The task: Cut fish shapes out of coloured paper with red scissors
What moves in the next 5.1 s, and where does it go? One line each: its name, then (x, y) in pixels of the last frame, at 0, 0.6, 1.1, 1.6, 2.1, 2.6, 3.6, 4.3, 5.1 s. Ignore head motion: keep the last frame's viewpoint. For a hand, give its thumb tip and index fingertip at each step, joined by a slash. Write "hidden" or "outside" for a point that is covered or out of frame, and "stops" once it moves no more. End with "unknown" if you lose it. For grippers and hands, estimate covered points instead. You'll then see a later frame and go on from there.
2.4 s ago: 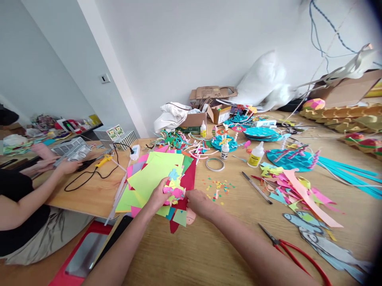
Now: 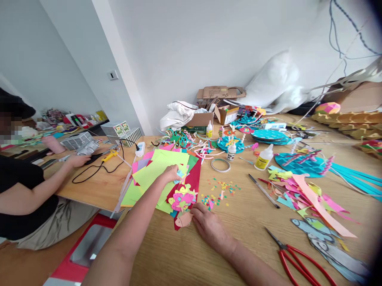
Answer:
lime green paper sheet: (158, 168) (158, 168) (164, 174) (162, 173) (161, 173) (153, 156) (198, 165) (189, 196) (229, 225)
light blue paper fish: (180, 174) (178, 180) (184, 207) stops
left hand: (181, 173)/(180, 169) (178, 178)/(181, 175) (158, 175)/(157, 169) unknown
right hand: (195, 216)/(188, 217) (195, 217)/(189, 219) (196, 217)/(188, 218) (194, 217)/(189, 220) (195, 217)/(188, 220) (196, 217)/(189, 220) (229, 195)/(220, 194) (235, 216)/(228, 215) (254, 217)/(242, 210)

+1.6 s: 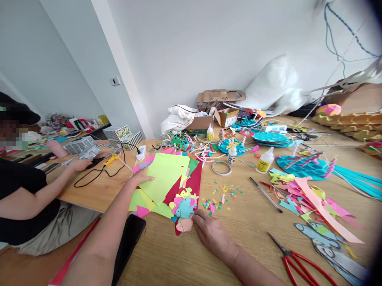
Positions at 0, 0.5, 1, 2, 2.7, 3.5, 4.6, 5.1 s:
lime green paper sheet: (163, 177) (162, 176) (154, 160) (197, 169) (188, 201) (228, 230) (234, 243) (234, 226)
right hand: (196, 222)/(190, 225) (196, 222)/(190, 225) (197, 222)/(190, 225) (229, 199)/(221, 198) (235, 221)/(229, 220) (255, 222)/(243, 215) (268, 222)/(261, 225) (258, 213)/(259, 201)

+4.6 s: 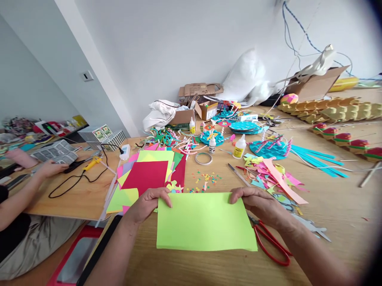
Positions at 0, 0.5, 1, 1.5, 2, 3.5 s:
lime green paper sheet: (204, 222) (205, 207) (201, 191) (202, 197) (212, 207) (198, 184)
left hand: (168, 201)/(170, 207) (172, 201)/(169, 179) (191, 199)/(189, 185) (197, 197)/(190, 181) (203, 203)/(206, 190) (196, 187)/(200, 181)
right hand: (237, 199)/(231, 203) (228, 193)/(230, 183) (226, 187)/(233, 177) (226, 188)/(223, 183) (213, 188)/(215, 197) (214, 192)/(216, 199)

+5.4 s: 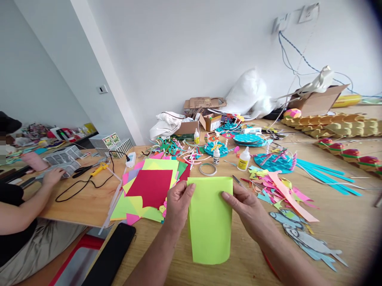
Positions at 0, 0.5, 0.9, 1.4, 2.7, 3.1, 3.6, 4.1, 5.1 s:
red-handled scissors: (270, 265) (270, 265) (270, 265) (270, 265) (270, 265) (270, 265) (270, 265) (270, 265) (275, 257)
lime green paper sheet: (210, 218) (210, 223) (209, 223) (212, 217) (207, 191) (200, 177) (200, 177) (210, 171) (189, 161)
right hand: (220, 192)/(213, 191) (219, 196)/(211, 198) (218, 200)/(211, 200) (219, 195)/(213, 193) (217, 195)/(211, 204) (218, 200)/(215, 213) (221, 198)/(220, 211) (227, 192)/(225, 202) (280, 253)/(279, 261)

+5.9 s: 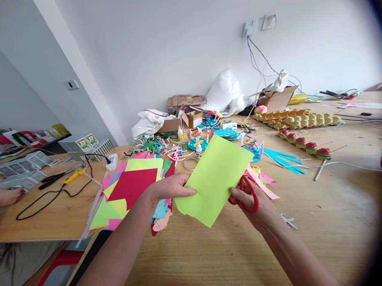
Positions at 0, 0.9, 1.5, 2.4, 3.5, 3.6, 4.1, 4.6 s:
red-handled scissors: (246, 193) (237, 211) (217, 210) (218, 210) (220, 211) (221, 212) (225, 212) (224, 214)
lime green paper sheet: (215, 180) (202, 154) (218, 153) (222, 158) (201, 173) (200, 174) (203, 176) (203, 177)
left hand: (201, 194)/(207, 190) (182, 171)/(178, 160) (191, 172)/(188, 158) (195, 173)/(190, 160) (201, 180)/(199, 175) (202, 181)/(199, 177) (205, 184)/(203, 182) (205, 184)/(203, 181)
right hand: (229, 187)/(233, 191) (225, 207)/(225, 210) (204, 203)/(210, 211) (207, 202)/(213, 216) (208, 200)/(212, 216) (208, 199)/(212, 216) (211, 200)/(209, 215) (211, 201)/(209, 217)

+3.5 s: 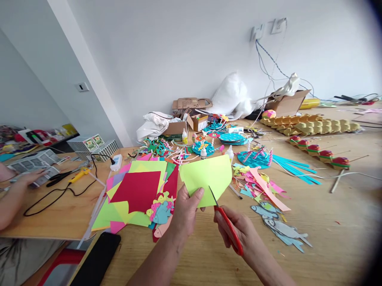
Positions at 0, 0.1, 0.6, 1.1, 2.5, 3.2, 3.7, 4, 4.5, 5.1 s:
red-handled scissors: (226, 222) (227, 224) (231, 225) (229, 227) (240, 236) (235, 241) (233, 241) (229, 238) (229, 236) (228, 233)
lime green paper sheet: (206, 180) (205, 180) (208, 183) (208, 185) (212, 195) (208, 196) (204, 196) (213, 198) (202, 193) (207, 197)
left hand: (206, 187)/(203, 182) (206, 188)/(204, 184) (210, 192)/(208, 189) (210, 192)/(208, 189) (199, 195)/(198, 182) (193, 193)/(193, 187) (189, 191)/(191, 187) (190, 191)/(192, 187) (194, 195)/(194, 186) (196, 200)/(198, 189)
right hand: (212, 209)/(217, 227) (213, 209)/(216, 227) (216, 209)/(214, 226) (216, 210)/(213, 228) (228, 218)/(225, 243) (223, 223)/(220, 251) (221, 221)/(217, 251) (218, 221)/(214, 248) (218, 218)/(213, 244) (216, 216)/(211, 241)

